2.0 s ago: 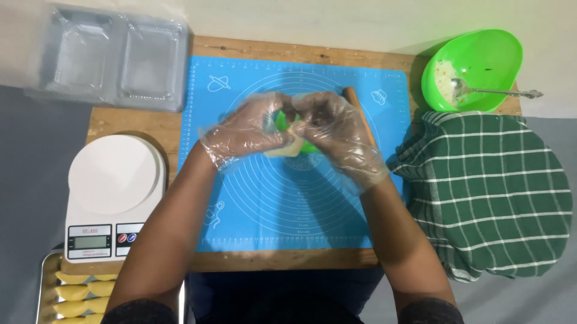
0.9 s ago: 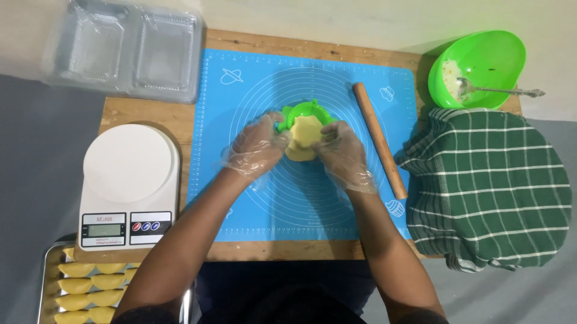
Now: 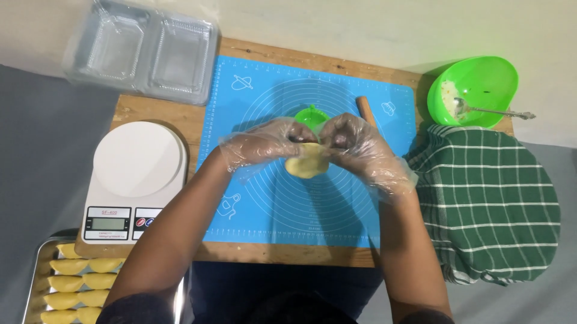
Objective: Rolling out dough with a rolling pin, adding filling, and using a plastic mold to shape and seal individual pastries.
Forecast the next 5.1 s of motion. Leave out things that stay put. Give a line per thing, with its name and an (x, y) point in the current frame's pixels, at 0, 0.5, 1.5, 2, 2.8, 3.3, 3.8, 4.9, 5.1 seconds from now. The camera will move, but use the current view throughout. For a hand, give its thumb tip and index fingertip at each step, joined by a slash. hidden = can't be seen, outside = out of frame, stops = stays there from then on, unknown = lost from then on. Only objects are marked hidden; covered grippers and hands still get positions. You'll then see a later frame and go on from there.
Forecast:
pale yellow dough sheet: (307, 160) (283, 145) (312, 140) (308, 160) (319, 159) (320, 155) (329, 184) (343, 174) (348, 175)
green plastic pastry mold: (311, 121) (313, 127) (271, 119) stops
left hand: (312, 150)/(323, 145) (283, 137)/(288, 129) (291, 138)/(290, 129) (298, 147)/(294, 139) (316, 158)/(315, 159) (309, 153)/(312, 153) (322, 169)/(338, 164) (311, 164)/(334, 161) (325, 173)/(338, 150)
right hand: (320, 156)/(324, 134) (322, 148)/(333, 123) (320, 149)/(335, 139) (315, 184)/(305, 189) (323, 154)/(325, 153) (330, 160)/(325, 154) (352, 157)/(325, 156) (369, 168)/(376, 162) (371, 168)/(383, 166)

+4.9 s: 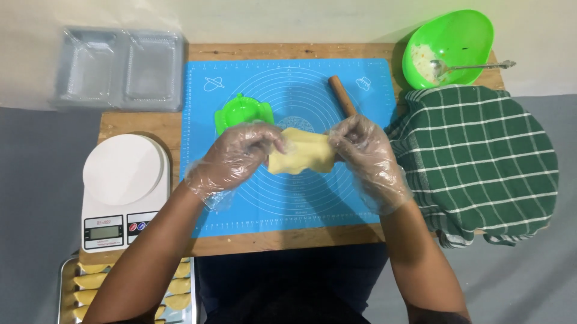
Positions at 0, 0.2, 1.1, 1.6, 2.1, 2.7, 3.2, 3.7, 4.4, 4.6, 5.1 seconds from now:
pale yellow dough sheet: (302, 151) (307, 151) (322, 160) (322, 158) (313, 144) (290, 136) (302, 147) (303, 153) (297, 100) (298, 135) (298, 138)
left hand: (269, 146)/(287, 139) (285, 153)/(294, 129) (305, 159)/(302, 139) (298, 157)/(304, 144) (296, 149)/(296, 136) (260, 131)/(279, 115) (303, 142)/(308, 124) (313, 147)/(308, 133) (285, 111)/(286, 107) (290, 156)/(292, 158) (283, 135)/(271, 143)
right hand: (328, 141)/(335, 135) (328, 141)/(340, 137) (326, 145)/(326, 138) (335, 138)/(334, 134) (314, 137)/(319, 120) (308, 131)/(306, 115) (305, 142)/(293, 126) (315, 149)/(311, 129) (314, 116)/(315, 109) (318, 151)/(319, 146) (303, 165)/(310, 157)

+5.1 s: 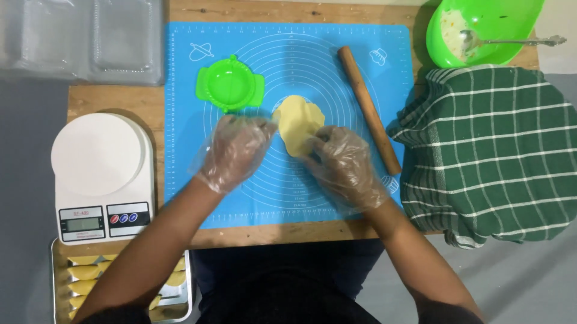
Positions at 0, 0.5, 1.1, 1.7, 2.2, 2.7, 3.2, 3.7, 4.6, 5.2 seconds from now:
pale yellow dough sheet: (299, 125) (299, 118) (296, 113) (300, 112) (318, 118) (311, 66) (307, 116) (304, 120) (304, 118) (308, 106)
left hand: (282, 122)/(267, 132) (263, 107)/(254, 121) (265, 113)/(261, 123) (275, 111)/(267, 124) (291, 102)/(288, 100) (281, 70)/(282, 88) (291, 135)/(280, 145) (280, 110)/(275, 102) (284, 98)/(279, 99) (331, 129)/(320, 130)
right hand: (304, 156)/(313, 147) (287, 130)/(293, 142) (291, 132)/(294, 135) (294, 130)/(297, 135) (314, 114)/(314, 111) (330, 84)/(345, 77) (314, 145)/(322, 145) (314, 88)/(321, 88) (321, 85)/(321, 86) (337, 131)/(334, 124)

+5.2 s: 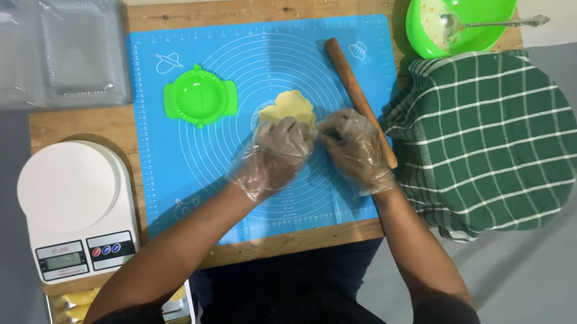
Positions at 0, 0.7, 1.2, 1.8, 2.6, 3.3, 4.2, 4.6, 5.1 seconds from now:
pale yellow dough sheet: (288, 111) (294, 107) (294, 119) (293, 120) (289, 123) stops
green plastic pastry mold: (200, 96) (200, 96) (200, 96) (200, 96) (200, 96) (182, 94) (180, 80) stops
wooden rolling pin: (361, 103) (361, 103) (361, 103) (361, 103) (348, 99) (315, 132) (302, 119) (302, 109) (305, 102)
left hand: (314, 136)/(302, 137) (306, 138)/(305, 135) (299, 137)/(294, 139) (307, 169)/(291, 138) (281, 153)/(271, 113) (233, 133)/(229, 105) (273, 81)/(263, 48) (275, 63)/(272, 27) (277, 47)/(277, 9)
right hand: (320, 137)/(317, 130) (320, 118)/(319, 114) (329, 129)/(329, 134) (330, 138)/(323, 136) (352, 121)/(362, 102) (331, 140)/(333, 127) (319, 112)/(331, 79) (329, 98)/(340, 68) (333, 80)/(350, 57)

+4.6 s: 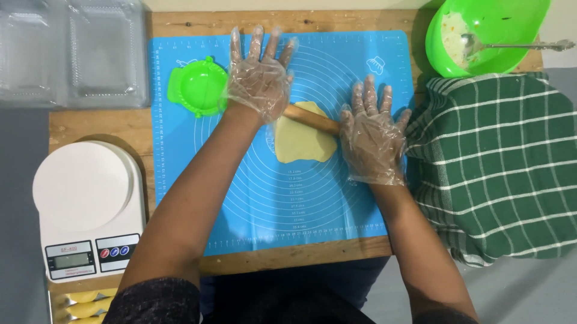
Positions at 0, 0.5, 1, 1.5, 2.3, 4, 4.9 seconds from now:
wooden rolling pin: (318, 121) (321, 114) (322, 115) (311, 146) (318, 120) (326, 130) (326, 117)
left hand: (294, 75)/(293, 39) (297, 59)/(299, 23) (290, 108)/(283, 96) (279, 140)/(272, 111) (292, 70)/(288, 38) (292, 105)/(303, 76) (257, 52)/(284, 36)
right hand: (346, 112)/(358, 83) (352, 95)/(369, 73) (355, 97)/(375, 75) (345, 131)/(360, 103) (354, 90)/(374, 65) (320, 160)/(340, 123) (360, 107)/(374, 86)

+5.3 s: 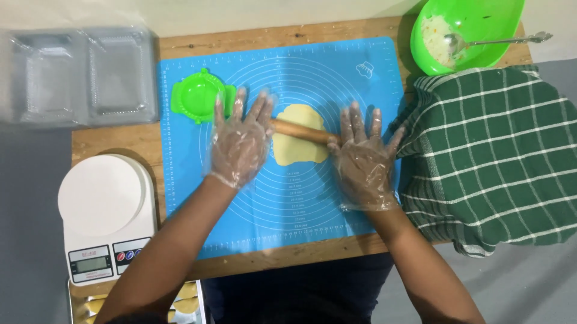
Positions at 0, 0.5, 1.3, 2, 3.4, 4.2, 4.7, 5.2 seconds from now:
wooden rolling pin: (311, 134) (306, 121) (301, 106) (301, 132) (303, 139) (305, 156) (302, 152) (304, 132)
left hand: (272, 126)/(272, 98) (277, 130)/(272, 111) (277, 97)/(272, 65) (276, 114)/(267, 85) (266, 142)/(265, 126) (267, 147)/(267, 117) (264, 155)/(259, 140) (280, 127)/(270, 100)
right hand: (330, 137)/(345, 110) (329, 103)/(344, 78) (325, 66)/(342, 47) (325, 109)/(336, 83) (330, 140)/(339, 119) (318, 183)/(329, 149) (326, 157)/(330, 141) (322, 111)/(327, 83)

